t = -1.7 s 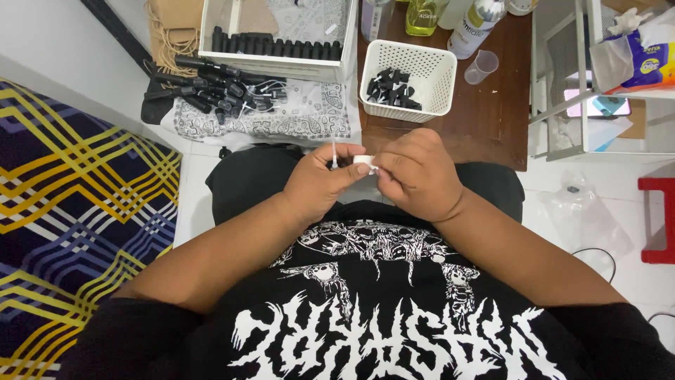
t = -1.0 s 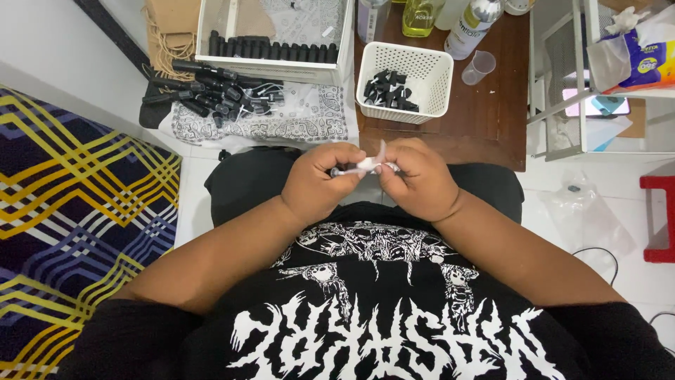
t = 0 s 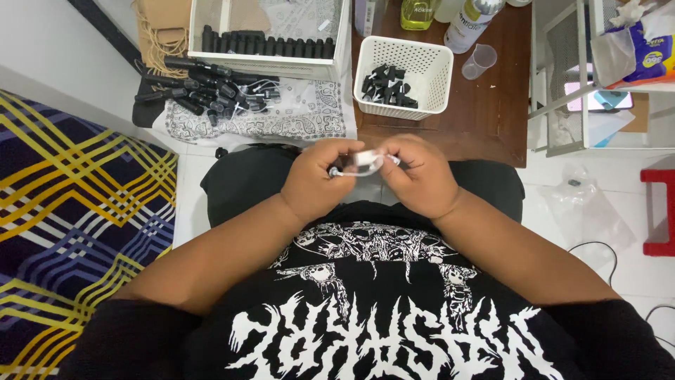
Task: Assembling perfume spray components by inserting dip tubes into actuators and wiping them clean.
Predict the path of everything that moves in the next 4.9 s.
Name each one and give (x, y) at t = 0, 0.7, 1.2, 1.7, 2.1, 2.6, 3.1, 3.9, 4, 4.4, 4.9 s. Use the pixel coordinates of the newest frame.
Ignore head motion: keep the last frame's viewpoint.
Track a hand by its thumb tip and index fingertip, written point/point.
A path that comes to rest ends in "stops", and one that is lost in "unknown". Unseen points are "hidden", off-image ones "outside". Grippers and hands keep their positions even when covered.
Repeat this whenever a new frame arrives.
white tissue wad: (366, 158) (368, 157) (371, 163) (371, 157) (383, 143) (396, 130) (398, 130) (404, 141) (405, 145) (400, 166) (399, 169)
black spray pump with dip tube: (342, 172) (349, 156) (350, 156) (351, 154) (359, 150) (370, 139) (368, 133) (372, 141) (375, 149) (378, 168) (372, 171)
left hand: (355, 167)/(361, 146) (355, 162)/(359, 157) (361, 157)/(360, 161) (374, 168)/(365, 141) (379, 149)/(371, 139) (389, 140)/(386, 127) (393, 141)/(382, 131) (393, 144)/(386, 143) (400, 154)/(394, 146) (400, 173)/(401, 153) (395, 180)/(392, 161)
right hand: (377, 158)/(376, 158) (381, 157)/(381, 158) (381, 163)/(382, 162) (382, 159)/(382, 156) (391, 143)/(391, 141) (406, 130)/(404, 129) (408, 130)/(404, 126) (413, 143)/(413, 140) (414, 144)/(413, 145) (408, 167)/(407, 167) (405, 168)/(408, 168)

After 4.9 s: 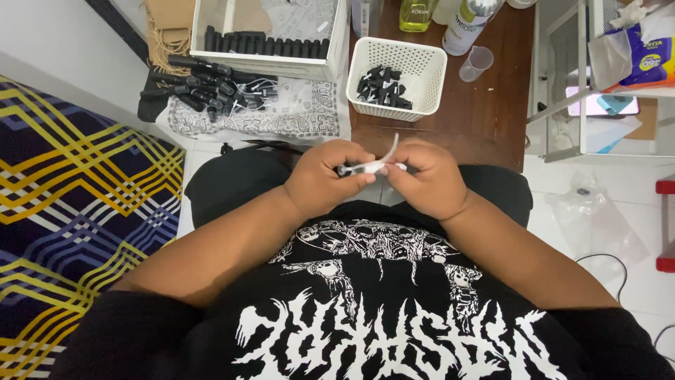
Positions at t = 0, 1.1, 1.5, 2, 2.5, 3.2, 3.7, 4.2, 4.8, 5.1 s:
white tissue wad: (377, 168) (362, 171) (356, 165) (363, 170) (356, 172) (346, 162) (331, 162) (322, 162) (309, 161) (311, 162)
black spray pump with dip tube: (350, 169) (338, 174) (329, 161) (329, 174) (327, 172) (315, 159) (316, 150) (304, 155) (297, 160) (295, 156)
left hand: (373, 179)/(370, 159) (362, 178)/(362, 157) (353, 168)/(351, 152) (354, 184)/(351, 158) (353, 179)/(349, 165) (335, 163)/(332, 142) (320, 148)/(324, 153) (317, 154)/(318, 153) (316, 163)/(315, 147) (313, 155)/(311, 147)
right hand: (383, 167)/(385, 167) (370, 166)/(367, 170) (364, 168)/(364, 160) (362, 169)/(364, 170) (362, 170)/(366, 170) (354, 161)/(357, 159) (337, 163)/(343, 160) (326, 161)/(331, 157) (316, 165)/(320, 163) (316, 167)/(320, 164)

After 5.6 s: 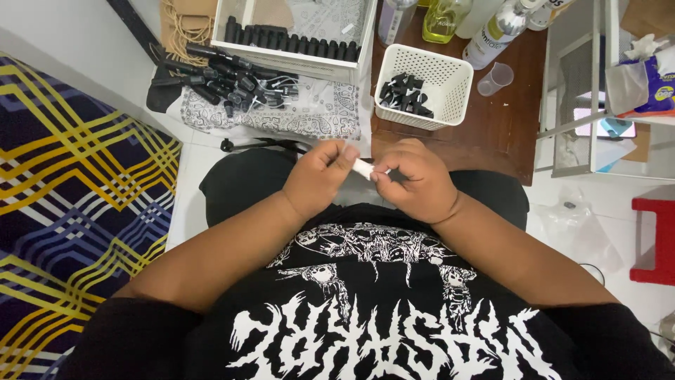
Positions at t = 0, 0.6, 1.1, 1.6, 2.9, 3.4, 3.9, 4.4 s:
white tissue wad: (364, 169) (369, 171) (367, 168) (379, 169) (404, 151) (416, 156) (427, 136) (414, 144)
black spray pump with dip tube: (343, 153) (342, 163) (343, 164) (349, 161) (379, 126) (404, 82) (440, 135) (426, 141)
left hand: (352, 145)/(352, 163) (360, 163)/(359, 157) (361, 164)/(360, 166) (374, 169)/(365, 157) (397, 135)/(387, 129) (415, 80)/(407, 84) (432, 139)/(423, 147) (413, 149)/(405, 159)
right hand: (372, 172)/(377, 170) (373, 173)/(378, 171) (374, 173)/(377, 171) (387, 171)/(390, 169) (410, 150)/(416, 145) (421, 153)/(411, 148) (427, 139)/(423, 128) (416, 146)/(413, 141)

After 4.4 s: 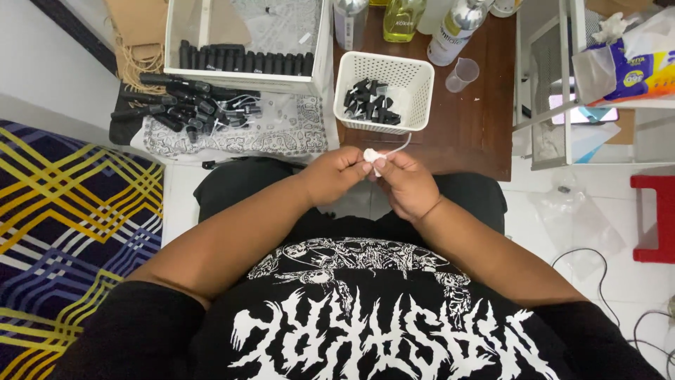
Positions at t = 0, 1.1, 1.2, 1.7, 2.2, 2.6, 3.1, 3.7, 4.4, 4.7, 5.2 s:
white tissue wad: (373, 158) (343, 171) (344, 184) (401, 165) (372, 164) (348, 192) (356, 164) (339, 163) (379, 135) (388, 144) (382, 162)
black spray pump with dip tube: (384, 154) (358, 164) (364, 169) (366, 191) (359, 185) (322, 180) (344, 176) (343, 148) (346, 165) (346, 131) (358, 104)
left hand: (370, 164)/(365, 175) (341, 178)/(344, 187) (346, 188)/(347, 197) (348, 201)/(353, 210) (341, 182)/(349, 178) (342, 174)/(338, 179) (335, 175)/(332, 188) (330, 159)/(325, 177) (343, 169)/(333, 180) (340, 147)/(339, 159) (356, 107)/(357, 119)
right hand: (375, 160)/(372, 155) (339, 180)/(338, 168) (340, 186)/(338, 180) (404, 160)/(406, 171) (371, 161)/(373, 165) (338, 193)/(342, 189) (358, 168)/(366, 162) (338, 166)/(336, 165) (382, 129)/(386, 129) (387, 137)/(387, 144) (381, 156)/(381, 157)

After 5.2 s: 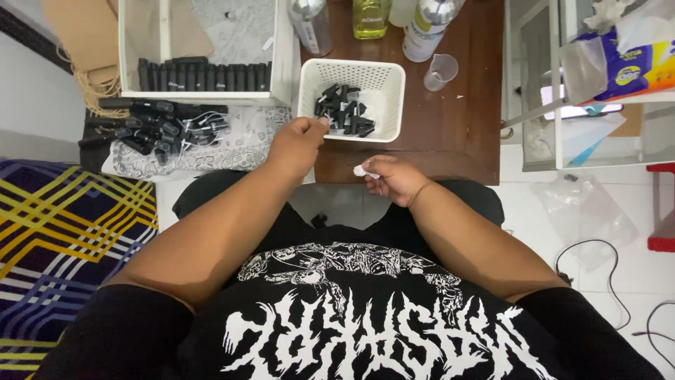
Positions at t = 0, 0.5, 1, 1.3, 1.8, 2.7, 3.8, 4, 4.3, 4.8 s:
white tissue wad: (364, 171) (363, 162) (348, 187) (343, 197) (332, 200) (337, 196) (349, 188) (351, 186) stops
slim black perfume bottle: hidden (349, 154) (327, 188) (319, 198) (322, 198) (324, 191) (335, 188) (333, 189) (337, 189) (340, 188)
left hand: (323, 123)/(327, 135) (345, 169)/(344, 134) (334, 195)/(335, 183) (326, 201)/(328, 190) (320, 192)/(327, 197) (321, 179)/(323, 190) (339, 187)/(333, 190) (339, 196)/(335, 185) (332, 174)/(331, 199) (334, 172)/(324, 194)
right hand: (362, 165)/(363, 166) (365, 160)/(360, 155) (345, 183)/(343, 178) (335, 190)/(335, 184) (328, 198)/(326, 193) (333, 196)/(330, 189) (348, 189)/(343, 185) (352, 185)/(346, 182) (351, 187)/(345, 184) (353, 182)/(348, 179)

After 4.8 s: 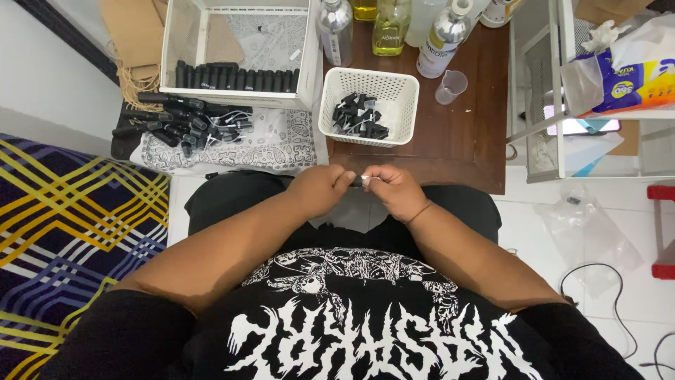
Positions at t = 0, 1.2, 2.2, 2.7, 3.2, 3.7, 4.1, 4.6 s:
left hand: (351, 166)/(340, 187) (360, 186)/(354, 169) (355, 177)/(349, 174) (358, 190)/(357, 172) (359, 190)/(356, 170) (359, 188)/(353, 172) (346, 162)/(335, 183) (352, 174)/(343, 173)

